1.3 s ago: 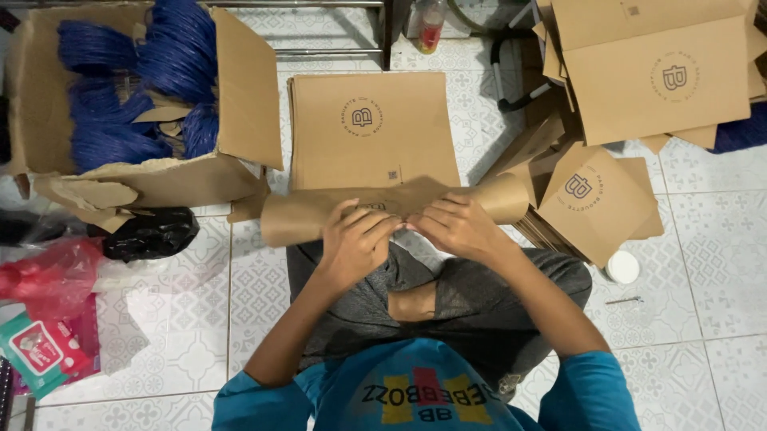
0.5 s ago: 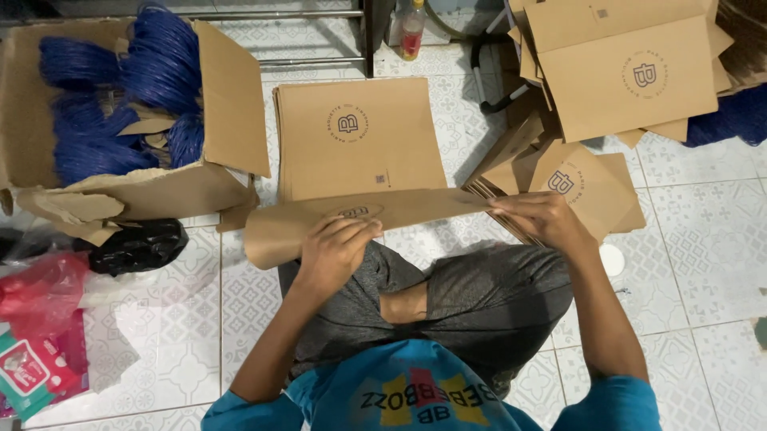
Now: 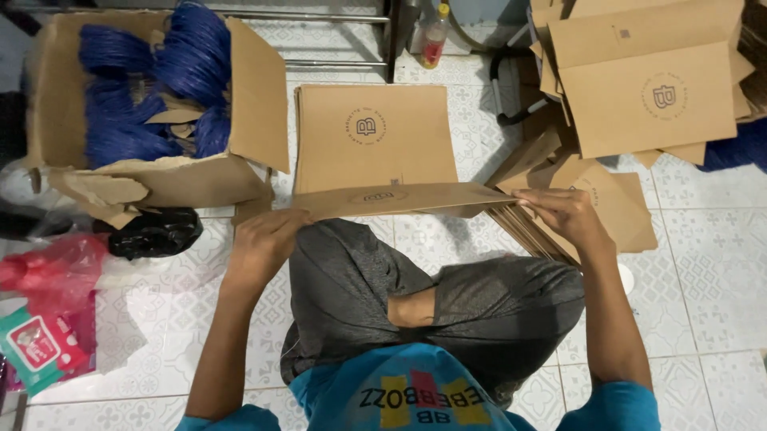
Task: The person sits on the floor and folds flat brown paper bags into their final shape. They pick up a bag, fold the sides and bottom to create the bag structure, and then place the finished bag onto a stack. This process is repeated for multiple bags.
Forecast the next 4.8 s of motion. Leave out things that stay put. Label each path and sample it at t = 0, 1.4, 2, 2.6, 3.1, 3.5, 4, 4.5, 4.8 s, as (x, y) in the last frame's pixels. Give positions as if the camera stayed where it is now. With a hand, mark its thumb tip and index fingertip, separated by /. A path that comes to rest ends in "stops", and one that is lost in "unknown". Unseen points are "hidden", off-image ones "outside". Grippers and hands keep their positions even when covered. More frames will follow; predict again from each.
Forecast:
brown paper bag with blue logo: (383, 200) (404, 113) (378, 144) (374, 142) (375, 140) (377, 142) (375, 140) (373, 149) (365, 163)
left hand: (296, 217)/(311, 217) (385, 189)/(375, 173) (373, 195)/(367, 172) (378, 193)/(378, 172) (378, 191)/(377, 170) (387, 196)/(375, 174) (386, 194)/(376, 167) (386, 200)/(376, 168) (372, 203)/(342, 193)
right hand: (522, 202)/(515, 197) (414, 181)/(401, 180) (375, 186)/(373, 171) (370, 114)/(382, 100) (370, 111)/(382, 95) (368, 164)/(370, 146) (369, 112)/(382, 94) (404, 116)/(410, 102) (403, 138)/(417, 115)

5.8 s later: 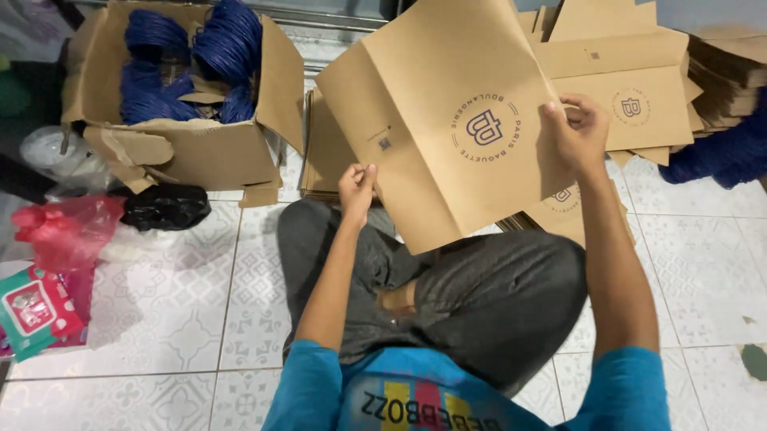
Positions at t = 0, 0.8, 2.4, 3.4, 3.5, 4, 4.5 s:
brown paper bag with blue logo: (443, 120) (378, 156) (353, 149) (370, 152) stops
left hand: (374, 166)/(371, 170) (331, 181)/(324, 173) (380, 151)/(375, 137) (353, 158)/(337, 134) (355, 155)/(340, 131) (367, 150)/(344, 131) (366, 151)/(345, 130)
right hand: (546, 107)/(556, 96) (413, 139)/(408, 134) (382, 153)/(381, 140) (332, 140)/(332, 130) (343, 141)/(344, 130) (404, 127)/(413, 119) (430, 117)/(435, 108)

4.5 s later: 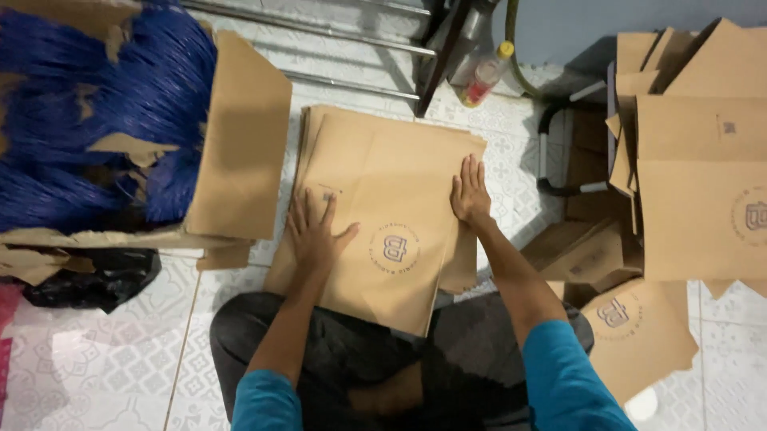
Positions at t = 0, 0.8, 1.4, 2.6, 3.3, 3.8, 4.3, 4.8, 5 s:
brown paper bag with blue logo: (372, 224) (371, 191) (366, 186) (367, 185) (368, 195) (374, 194) (367, 190) stops
left hand: (361, 229)/(335, 197) (357, 189)/(331, 165) (356, 191)/(344, 169) (426, 267)/(421, 239) (423, 291)/(415, 238) (349, 224)/(320, 195) (354, 232)/(333, 197) stops
right hand: (456, 177)/(467, 160) (375, 182)/(363, 167) (435, 235)/(422, 221) (426, 249)/(424, 204) (429, 299)/(421, 221) (364, 241)/(367, 217) (355, 235)/(363, 195) (404, 192)/(424, 158) (407, 179)/(433, 147)

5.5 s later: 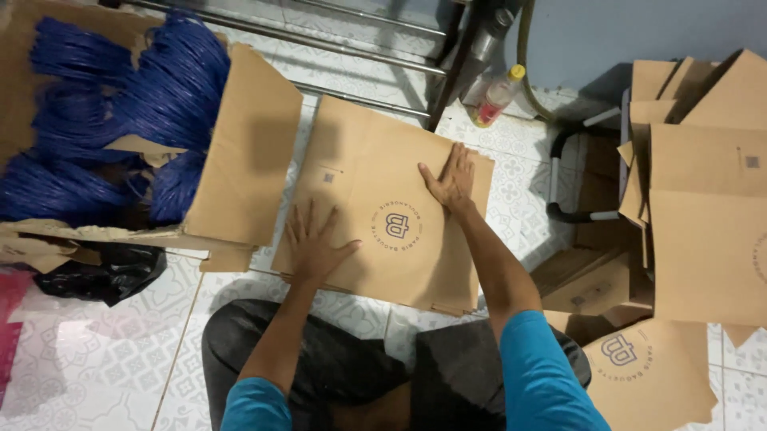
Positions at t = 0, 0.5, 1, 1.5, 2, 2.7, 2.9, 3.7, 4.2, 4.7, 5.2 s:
brown paper bag with blue logo: (370, 204) (374, 206) (372, 204) (375, 207) (378, 208) (388, 244) (401, 259) (553, 377) (459, 353) (447, 369) (427, 353)
left hand: (361, 243)/(336, 208) (339, 231)/(334, 205) (358, 256)/(362, 227) (421, 304)/(402, 248) (426, 322)/(441, 299) (432, 326)/(450, 317) (421, 361)/(428, 335) (419, 317)/(415, 263) (402, 354)/(411, 338) (389, 382)/(406, 343) (344, 335)/(370, 343)
right hand: (417, 165)/(457, 142) (343, 195)/(343, 163) (395, 242)/(380, 217) (427, 293)/(414, 247) (429, 321)/(421, 262) (447, 314)/(439, 278) (472, 290)/(474, 284) (722, 408)/(689, 395) (545, 341)/(563, 306) (483, 382)/(521, 349) (510, 371)/(516, 340)

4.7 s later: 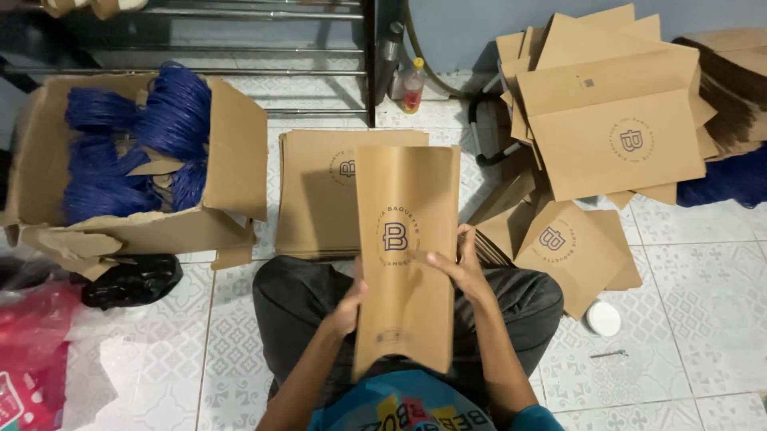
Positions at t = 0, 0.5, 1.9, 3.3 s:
brown paper bag with blue logo: (406, 257) (385, 241) (395, 216) (355, 168)
left hand: (367, 274)/(376, 254) (327, 246)/(347, 249) (357, 222)/(332, 206) (331, 185)/(331, 183)
right hand: (430, 254)/(453, 231) (439, 231)/(442, 217) (436, 206)/(441, 202) (329, 183)/(326, 171)

